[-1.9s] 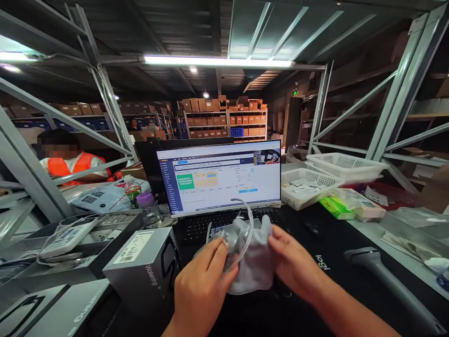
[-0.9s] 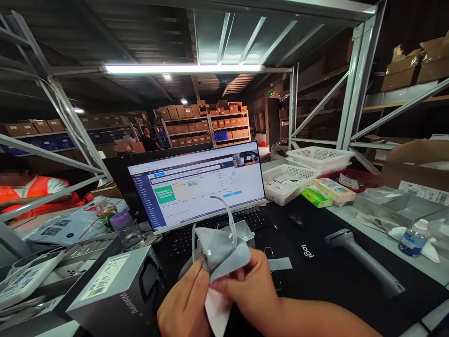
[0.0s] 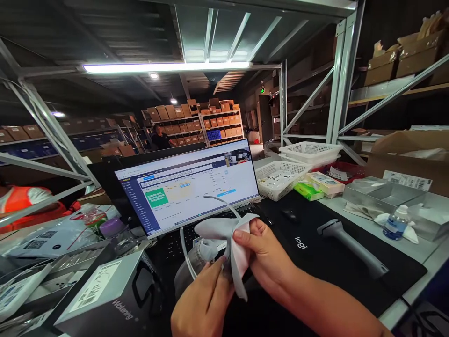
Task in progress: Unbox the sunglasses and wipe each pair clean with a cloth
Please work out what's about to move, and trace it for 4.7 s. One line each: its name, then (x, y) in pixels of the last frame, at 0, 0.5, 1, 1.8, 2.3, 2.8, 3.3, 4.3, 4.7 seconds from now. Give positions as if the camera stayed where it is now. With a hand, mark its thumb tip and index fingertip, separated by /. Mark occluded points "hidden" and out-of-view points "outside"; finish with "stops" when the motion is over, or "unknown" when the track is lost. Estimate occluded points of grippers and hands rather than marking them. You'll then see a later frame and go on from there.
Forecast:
clear-framed glasses: (209, 251) (217, 269) (211, 283) (210, 282) (216, 265) (188, 258) (200, 255) (229, 232) (220, 248)
light grey cleaning cloth: (232, 243) (241, 249) (244, 256) (224, 285) (237, 265) (213, 299) (217, 269) (225, 287) (209, 300)
left hand: (223, 277)/(226, 268) (211, 275)/(217, 276) (192, 282)/(200, 287) (210, 281)/(212, 290) (202, 268)/(187, 238) (192, 259)/(188, 244) (206, 273)/(189, 241) (229, 279)/(215, 243) (222, 276)/(205, 238)
right hand: (231, 242)/(256, 243) (240, 216)/(252, 222) (244, 250)/(256, 251) (222, 293)/(246, 277) (230, 264)/(254, 252) (217, 288)/(227, 306) (216, 262)/(244, 265) (222, 248)/(250, 248) (208, 283)/(242, 284)

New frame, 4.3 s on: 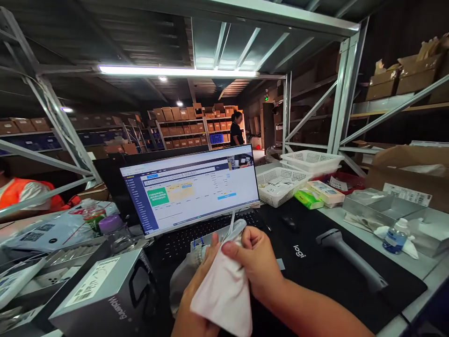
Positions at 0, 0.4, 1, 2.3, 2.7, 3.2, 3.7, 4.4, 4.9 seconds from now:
clear-framed glasses: (230, 234) (221, 249) (197, 276) (206, 297) (219, 296) (214, 264) (211, 249) (225, 245) (219, 263)
light grey cleaning cloth: (224, 288) (208, 301) (273, 217) (232, 320) (252, 304) (224, 291) (221, 295) (222, 287) (240, 264)
left hand: (228, 282)/(216, 244) (221, 279)/(206, 239) (179, 290)/(201, 251) (202, 295)/(216, 283) (201, 297)/(217, 280) (193, 271)/(201, 249) (197, 287)/(208, 263) (213, 280)/(219, 260) (221, 283)/(228, 265)
right hand: (224, 249)/(251, 251) (208, 283)/(241, 287) (265, 215)/(284, 230) (220, 313)/(245, 291) (244, 320)/(268, 280) (228, 267)/(242, 272) (213, 284)/(237, 281) (218, 269)/(243, 274) (239, 235)/(259, 240)

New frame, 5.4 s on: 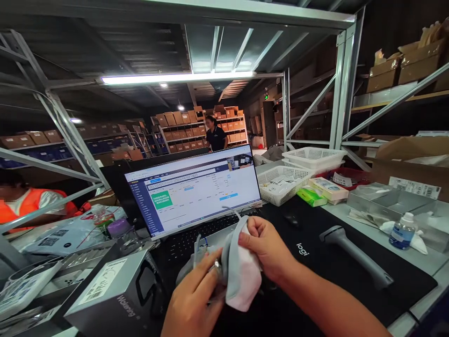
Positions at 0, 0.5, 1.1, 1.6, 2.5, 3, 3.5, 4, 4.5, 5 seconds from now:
clear-framed glasses: (219, 262) (223, 283) (225, 293) (214, 281) (219, 262) (193, 254) (201, 256) (210, 258) (214, 253) (217, 251)
light grey cleaning cloth: (241, 268) (248, 262) (253, 262) (234, 301) (249, 266) (223, 305) (230, 265) (233, 251) (217, 302) (206, 303)
left hand: (216, 282)/(222, 266) (210, 282)/(220, 286) (204, 286)/(208, 291) (211, 282)/(219, 284) (209, 272)/(199, 239) (192, 258)/(188, 243) (208, 268)/(198, 242) (215, 270)/(208, 243) (230, 280)/(209, 245) (223, 272)/(209, 242)
right hand: (229, 246)/(253, 243) (243, 259)/(256, 260) (249, 266)/(273, 246) (229, 292)/(247, 278) (246, 258)/(257, 249) (222, 273)/(227, 292) (229, 232)/(251, 241) (235, 225)/(251, 235) (211, 281)/(234, 280) (211, 266)/(234, 272)

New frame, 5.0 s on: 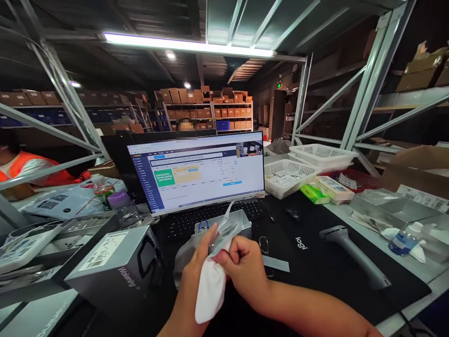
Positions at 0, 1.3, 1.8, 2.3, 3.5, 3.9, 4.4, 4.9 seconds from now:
clear-framed glasses: (223, 236) (183, 237) (177, 236) (184, 234) (192, 251) (193, 254) (197, 255) (200, 254)
light grey cleaning cloth: (210, 286) (287, 233) stops
frosted plastic sleeve: (276, 264) (276, 264) (276, 264) hidden (253, 212) (240, 215) (196, 266) (163, 269)
left hand: (226, 257)/(214, 226) (176, 226)/(165, 212) (167, 222)/(158, 212) (169, 219)/(165, 212) (173, 229)/(180, 213) (174, 228)/(183, 214) (184, 232)/(189, 223) (194, 235)/(197, 224)
right hand: (217, 250)/(241, 259) (253, 253)/(255, 250) (252, 254)/(254, 250) unknown

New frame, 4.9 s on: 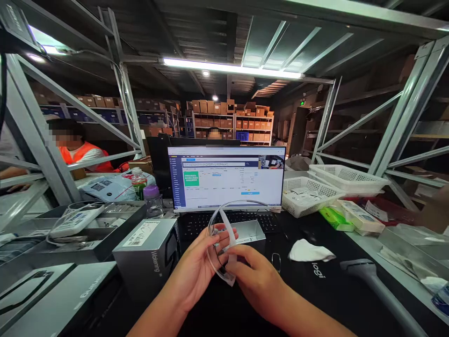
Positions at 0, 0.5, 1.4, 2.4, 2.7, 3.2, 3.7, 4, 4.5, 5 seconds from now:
clear-framed glasses: (223, 253) (227, 248) (249, 241) (265, 216) (268, 237) (253, 303) (283, 296) (262, 319) outside (239, 328)
frosted plastic sleeve: (231, 245) (233, 245) (251, 240) (268, 219) (272, 243) (260, 306) (286, 301) (265, 326) outside (240, 336)
grey pouch with blue drawstring: hidden hidden hidden (228, 275) (221, 280) (212, 275) (210, 284) (207, 280) (211, 287) (207, 283)
left hand: (219, 234)/(222, 224) (227, 237)/(227, 224) (230, 271)/(233, 228) (223, 296)/(230, 294) (222, 299)/(222, 304) (212, 308)/(219, 310) (218, 309)/(216, 314) (214, 302)/(218, 318) (210, 306)/(213, 323) (215, 320)/(220, 330)
right hand: (237, 267)/(224, 271) (258, 245)/(254, 211) (275, 232)/(269, 231) (287, 214)/(285, 216) (294, 238)/(293, 240) (287, 304)/(283, 306) (312, 313)/(309, 310) (296, 335)/(293, 336) outside outside

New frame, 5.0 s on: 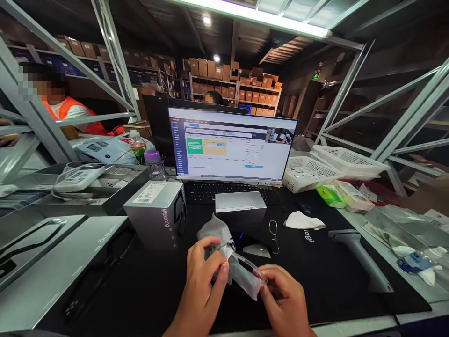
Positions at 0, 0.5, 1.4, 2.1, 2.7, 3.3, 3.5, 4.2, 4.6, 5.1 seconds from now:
clear-framed glasses: (243, 271) (225, 265) (213, 266) hidden hidden hidden hidden hidden hidden hidden
frosted plastic sleeve: (244, 277) (227, 267) (213, 267) hidden hidden hidden hidden hidden hidden hidden
grey pouch with blue drawstring: (216, 238) (210, 255) (204, 266) (199, 271) (207, 274) (232, 252) (237, 253) (227, 250) (231, 240) (232, 231)
left hand: (223, 265)/(226, 272) (205, 260)/(207, 268) (203, 281)/(208, 295) (207, 319)/(209, 315) (199, 278)/(202, 274) (230, 283)/(218, 278) (232, 277)/(232, 281) (229, 302)/(226, 313) (202, 284)/(201, 291) (221, 236)/(221, 248)
right hand: (261, 280)/(256, 280) (248, 269)/(238, 274) (233, 275)/(227, 274) (212, 291)/(210, 287) (224, 286)/(225, 284) (250, 255)/(249, 257) (256, 255)/(254, 262) (263, 243)/(264, 234) (292, 197)/(287, 197) (237, 251)/(228, 199)

